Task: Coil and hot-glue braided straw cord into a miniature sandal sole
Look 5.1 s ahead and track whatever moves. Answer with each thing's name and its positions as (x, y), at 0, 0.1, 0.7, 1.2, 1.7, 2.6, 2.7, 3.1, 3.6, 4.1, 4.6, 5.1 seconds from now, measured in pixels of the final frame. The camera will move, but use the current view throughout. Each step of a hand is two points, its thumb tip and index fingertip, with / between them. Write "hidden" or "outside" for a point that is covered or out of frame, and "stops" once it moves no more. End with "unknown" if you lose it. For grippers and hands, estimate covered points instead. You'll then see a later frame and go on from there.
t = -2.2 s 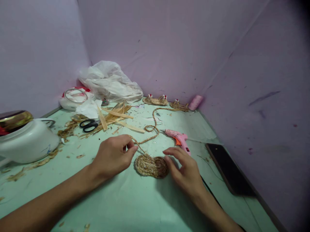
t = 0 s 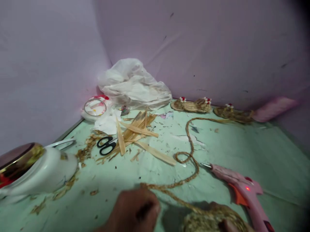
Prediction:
coiled straw sandal sole: hidden (205, 215) (209, 216) (215, 221) (220, 229) (228, 226) (232, 226) (238, 231) outside (224, 212) (228, 219) outside
black-handled scissors: (114, 142) (114, 142) (108, 140) (92, 139) (87, 142) (150, 214) (155, 211) (157, 218) (160, 219) (159, 215) (159, 215) (163, 224)
left hand: (146, 192)/(142, 199) (124, 166)/(122, 169) (105, 145)/(106, 143) (89, 150)/(89, 140) (90, 139)/(100, 141) outside/(156, 206) outside/(159, 209) outside/(164, 217) outside/(165, 218) outside/(163, 212) outside/(162, 211) outside/(167, 220)

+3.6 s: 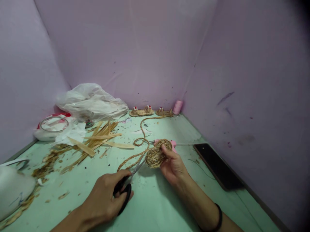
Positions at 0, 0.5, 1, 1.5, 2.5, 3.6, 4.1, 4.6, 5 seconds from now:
coiled straw sandal sole: (158, 153) (156, 153) (156, 153) (152, 163) (151, 168) (162, 152) (148, 160) (148, 162) (151, 162)
black-handled scissors: (129, 180) (128, 177) (128, 178) (130, 179) (132, 180) (131, 185) (130, 198) stops
left hand: (129, 190)/(133, 180) (130, 186)/(131, 178) (129, 187)/(131, 179) (129, 189)/(133, 178) (128, 190)/(135, 185) (124, 196)/(129, 191) (123, 186)/(129, 183) (119, 170)/(120, 161) (119, 172)/(122, 166)
right hand: (161, 144)/(160, 142) (166, 142)/(163, 141) (166, 142)/(162, 141) (151, 155)/(150, 153) (147, 159)/(148, 156) (167, 142)/(166, 142) (156, 148)/(154, 148) (155, 147)/(152, 149) (151, 155)/(150, 152)

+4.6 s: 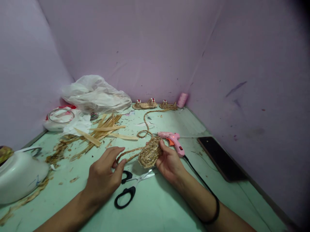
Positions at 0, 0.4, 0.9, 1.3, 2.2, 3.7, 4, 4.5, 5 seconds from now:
coiled straw sandal sole: (151, 152) (154, 152) (158, 148) (160, 147) (157, 150) (153, 157) (152, 159) (152, 160) (151, 161)
black-handled scissors: (133, 184) (133, 184) (135, 182) (136, 181) (132, 174) (134, 169) (134, 170) stops
left hand: (124, 159)/(124, 151) (123, 161)/(126, 155) (121, 195)/(134, 187) (126, 188)/(135, 183) (129, 182)/(133, 180) (130, 181)/(137, 180) (128, 182)/(134, 183) (130, 183)/(135, 186) (130, 181)/(134, 182)
right hand: (158, 139)/(155, 140) (154, 145)/(154, 143) (159, 143)/(161, 138) (161, 140)/(163, 136) (158, 143)/(158, 141) (153, 149)/(152, 144) (151, 152)/(150, 147) (151, 152)/(150, 146) (149, 155)/(148, 149)

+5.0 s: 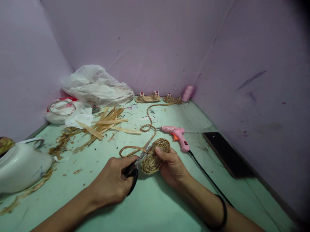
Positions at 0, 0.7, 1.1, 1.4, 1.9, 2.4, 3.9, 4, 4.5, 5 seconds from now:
coiled straw sandal sole: (155, 156) (155, 157) (156, 155) (157, 152) (153, 150) (134, 145) (130, 148) (130, 148) (132, 148) (133, 148)
black-handled scissors: (136, 165) (136, 166) (132, 155) (102, 131) (93, 136) stops
pink hot glue gun: (178, 134) (178, 134) (178, 134) (178, 134) (178, 134) (175, 133) (175, 150) (173, 151) (170, 153) (169, 154)
left hand: (134, 175)/(138, 176) (131, 177)/(136, 177) (128, 164)/(134, 158) (103, 137)/(101, 135) (140, 161)/(138, 153) (125, 153)/(129, 155) (121, 152)/(129, 149) stops
right hand: (154, 150)/(152, 143) (154, 150)/(153, 145) (155, 147)/(155, 144) (158, 142)/(157, 142) (157, 144)/(156, 140) (175, 136)/(181, 137) (173, 160)/(168, 159) (172, 161)/(169, 162) (172, 163)/(170, 165) (170, 164)/(166, 162)

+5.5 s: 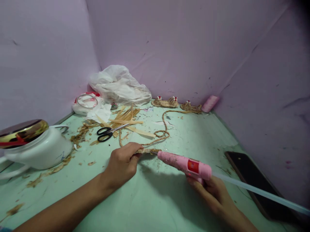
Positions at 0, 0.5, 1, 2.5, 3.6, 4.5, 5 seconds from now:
coiled straw sandal sole: (147, 151) (149, 152) (155, 167) (153, 167) (154, 168) (154, 173) (153, 171)
pink hot glue gun: (187, 166) (205, 144) (192, 142) (188, 146) stops
left hand: (136, 154)/(144, 153) (141, 154)/(145, 151) (150, 168)/(150, 167) (153, 169)/(150, 170) (148, 170)/(150, 175) (145, 171)/(150, 176) (147, 169)/(151, 175)
right hand: (186, 178)/(180, 179) (208, 151)/(196, 155) (194, 147)/(196, 148) (162, 163)/(158, 164) (159, 169)/(159, 153) (158, 158)/(159, 157) (155, 172)/(151, 174)

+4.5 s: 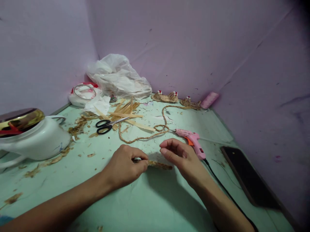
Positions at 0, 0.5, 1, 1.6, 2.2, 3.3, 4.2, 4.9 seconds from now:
pink hot glue gun: (192, 140) (192, 140) (192, 140) (192, 139) (193, 152) (189, 157) (190, 156) (190, 152)
left hand: (146, 163)/(151, 168) (148, 161)/(151, 167) (146, 158)/(147, 164) (147, 158)/(146, 164) (147, 157)/(146, 164) (148, 157)/(147, 165) (144, 163)/(149, 167) (144, 162)/(150, 166)
right hand: (159, 150)/(160, 150) (156, 164)/(152, 165) (184, 139)/(181, 139) (193, 150)/(191, 146) (207, 167)/(191, 157) (194, 170)/(186, 154) (195, 170)/(189, 167) (195, 166)/(192, 167)

